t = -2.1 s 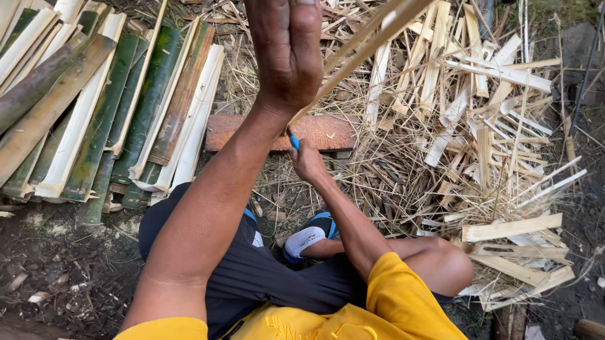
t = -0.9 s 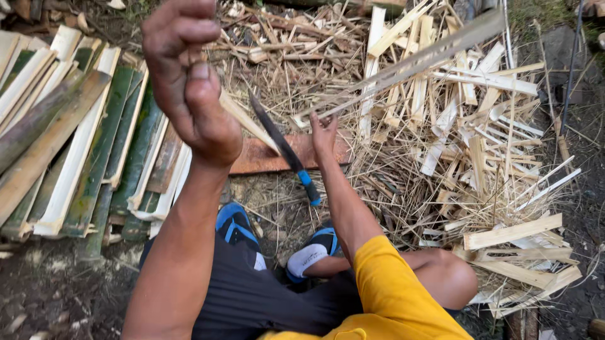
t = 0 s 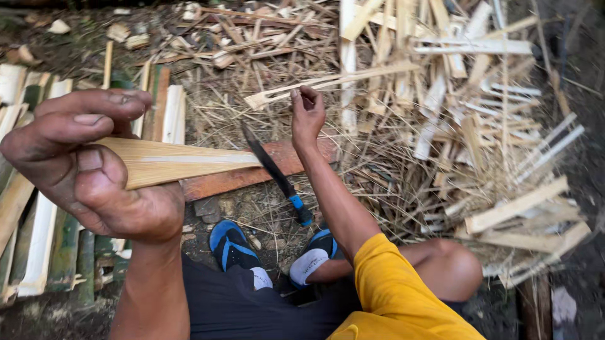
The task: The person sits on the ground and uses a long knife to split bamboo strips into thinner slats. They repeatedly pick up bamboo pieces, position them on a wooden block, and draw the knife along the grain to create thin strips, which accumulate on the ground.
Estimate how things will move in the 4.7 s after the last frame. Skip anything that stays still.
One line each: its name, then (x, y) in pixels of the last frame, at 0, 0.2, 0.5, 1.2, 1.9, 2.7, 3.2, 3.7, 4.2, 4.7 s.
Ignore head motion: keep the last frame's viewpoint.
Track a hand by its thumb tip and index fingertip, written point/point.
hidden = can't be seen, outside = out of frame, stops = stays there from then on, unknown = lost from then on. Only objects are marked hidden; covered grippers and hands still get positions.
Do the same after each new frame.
long knife with blue handle: (274, 170) (274, 170) (274, 170) (274, 163) (228, 172) (271, 176) (222, 165) (260, 163) (218, 165) (259, 160)
bamboo slat with dark green back: (175, 161) (224, 168) (330, 184) (187, 174) (200, 217) (191, 207) (181, 208) (183, 209) (196, 199) (186, 197)
thin pale slotted bamboo strip: (331, 82) (394, 95) (567, 184) (520, 260) stops
left hand: (97, 151)/(89, 128) (164, 168)/(160, 118) (360, 190)/(323, 154) (129, 147)/(105, 124) (178, 208)/(155, 195) (139, 189)/(129, 183) (101, 199)/(92, 188) (128, 200)/(107, 150) (178, 182)/(151, 140) (154, 155)/(129, 136)
right hand: (295, 93)/(301, 90) (359, 121)/(366, 116) (504, 201)/(530, 195) (290, 205)/(299, 194) (283, 248)/(287, 223) (286, 209)/(293, 201) (255, 218)/(261, 208) (279, 201)/(288, 195) (255, 229)/(263, 218) (278, 202)/(287, 196)

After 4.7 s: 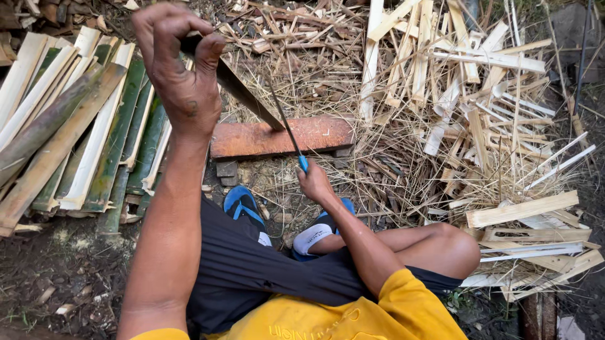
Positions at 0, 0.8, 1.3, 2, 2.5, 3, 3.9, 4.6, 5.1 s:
long knife with blue handle: (286, 126) (287, 123) (292, 133) (308, 132) (238, 107) (267, 117) (269, 119) (284, 122) (250, 130)
bamboo slat with dark green back: (236, 90) (231, 84) (230, 57) (253, 61) (211, 86) (207, 92) (204, 84) (197, 86) (113, 312)
left hand: (223, 40)/(205, 29) (187, 14)/(167, 7) (251, 79)/(242, 66) (272, 87)/(266, 78) (153, 25)/(167, 20) (143, 52)/(167, 52) (185, 50)/(120, 6) (135, 25)/(88, 11) unknown
right hand: (298, 168)/(306, 165) (297, 166)/(304, 163) (301, 172)/(307, 170) (315, 172)/(324, 169) (267, 172)/(271, 159) (287, 171)/(294, 164) (283, 168)/(288, 163) (295, 166)/(302, 163) (281, 175)/(289, 170)

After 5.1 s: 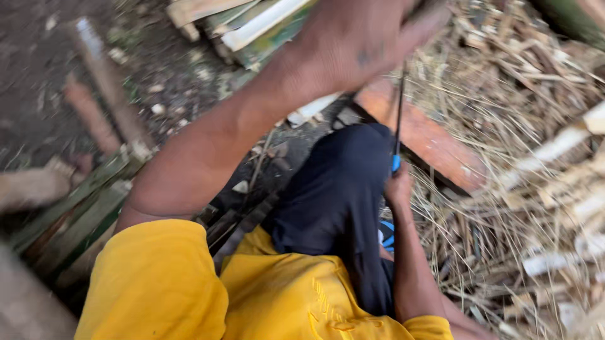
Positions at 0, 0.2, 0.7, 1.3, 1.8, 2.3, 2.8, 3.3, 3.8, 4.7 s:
long knife with blue handle: (400, 113) (400, 103) (401, 100) (409, 118) (418, 132) (560, 175) outside outside outside outside
bamboo slat with dark green back: (241, 161) (167, 196) (200, 225) hidden hidden hidden hidden hidden hidden hidden
bamboo slat with dark green back: (344, 51) (344, 51) (344, 51) (378, 9) (421, 11) outside outside outside outside outside
right hand: (387, 169)/(395, 171) (378, 170)/(385, 169) (385, 173)/(389, 167) (397, 178)/(401, 168) (400, 173)/(400, 177) (488, 222)/(501, 216) (554, 286)/outside (550, 284)/(597, 260) (560, 281)/(604, 273) outside

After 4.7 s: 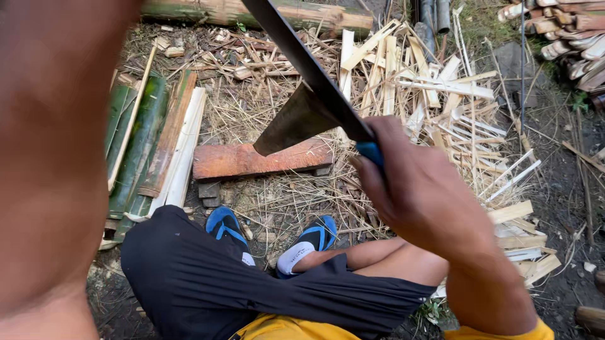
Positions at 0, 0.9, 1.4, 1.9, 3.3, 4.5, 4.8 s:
long knife with blue handle: (317, 80) (256, 102) (266, 163) (261, 170) (276, 135) (280, 167) (280, 167)
bamboo slat with dark green back: (295, 121) (290, 93) (211, 98) (210, 108) (265, 101) (196, 94) (195, 80)
thin pale slotted bamboo strip: hidden (314, 42) (226, 82) (222, 91) (265, 46) (323, 80) (310, 79)
right hand: (362, 166)/(368, 139) (313, 157)/(320, 152) (268, 180)/(278, 174) (256, 189)/(266, 179) (271, 144)/(274, 143) (292, 152)/(300, 148) (289, 132)/(295, 120)

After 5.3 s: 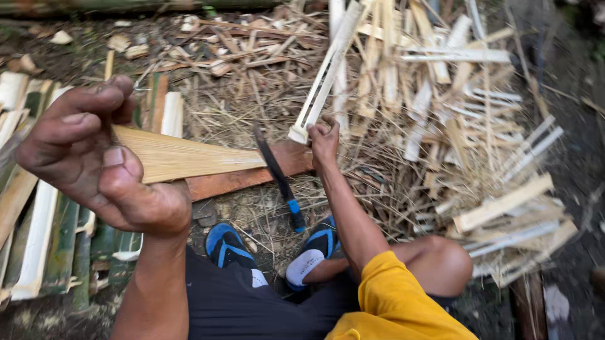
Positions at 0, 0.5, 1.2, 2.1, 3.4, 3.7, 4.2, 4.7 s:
long knife with blue handle: (279, 178) (279, 178) (283, 173) (285, 130) (287, 189) (245, 184) (279, 176) (378, 144)
bamboo slat with dark green back: (184, 159) (332, 182) (216, 160) (217, 227) (218, 218) (219, 204) (195, 192) (186, 194)
thin pale slotted bamboo strip: (327, 71) (562, 185) (520, 241) stops
left hand: (111, 154)/(86, 127) (356, 174)/(340, 147) (158, 153)/(133, 118) (191, 212)/(164, 207) (187, 219)/(164, 212) (186, 188)/(169, 186) (125, 162)/(112, 161) (113, 182)/(91, 178)
right hand: (309, 128)/(322, 118) (495, 213)/(505, 210) (296, 212)/(304, 206) (329, 174)/(334, 170) (296, 213)/(301, 201) (273, 228)/(274, 209) (292, 205)/(297, 195) (369, 152)/(379, 145)

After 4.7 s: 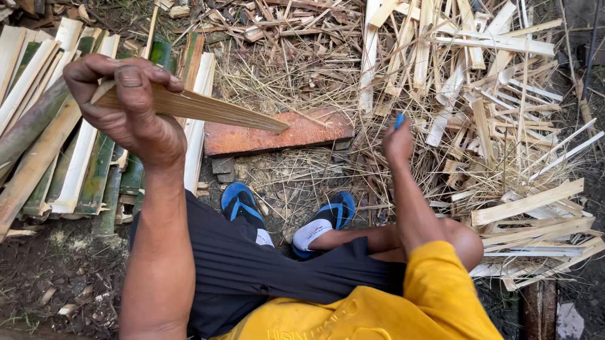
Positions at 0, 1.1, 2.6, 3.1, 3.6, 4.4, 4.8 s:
long knife with blue handle: (400, 115) (302, 140) (277, 125) (293, 138) (318, 137) (262, 113) (276, 142)
bamboo slat with dark green back: (199, 107) (196, 111) (213, 97) (234, 56) (273, 58) (197, 113) (181, 122)
left hand: (133, 74)/(115, 72) (155, 79)/(141, 59) (205, 81)/(167, 21) (255, 95)/(247, 75) (236, 51)/(235, 38) (144, 75)/(148, 48) (104, 77)/(125, 66)
right hand: (390, 126)/(402, 120) (315, 178)/(322, 172) (297, 169)/(304, 165) (306, 173)/(312, 173) (326, 173)/(335, 174) (290, 184)/(295, 170) (282, 175)/(286, 169)

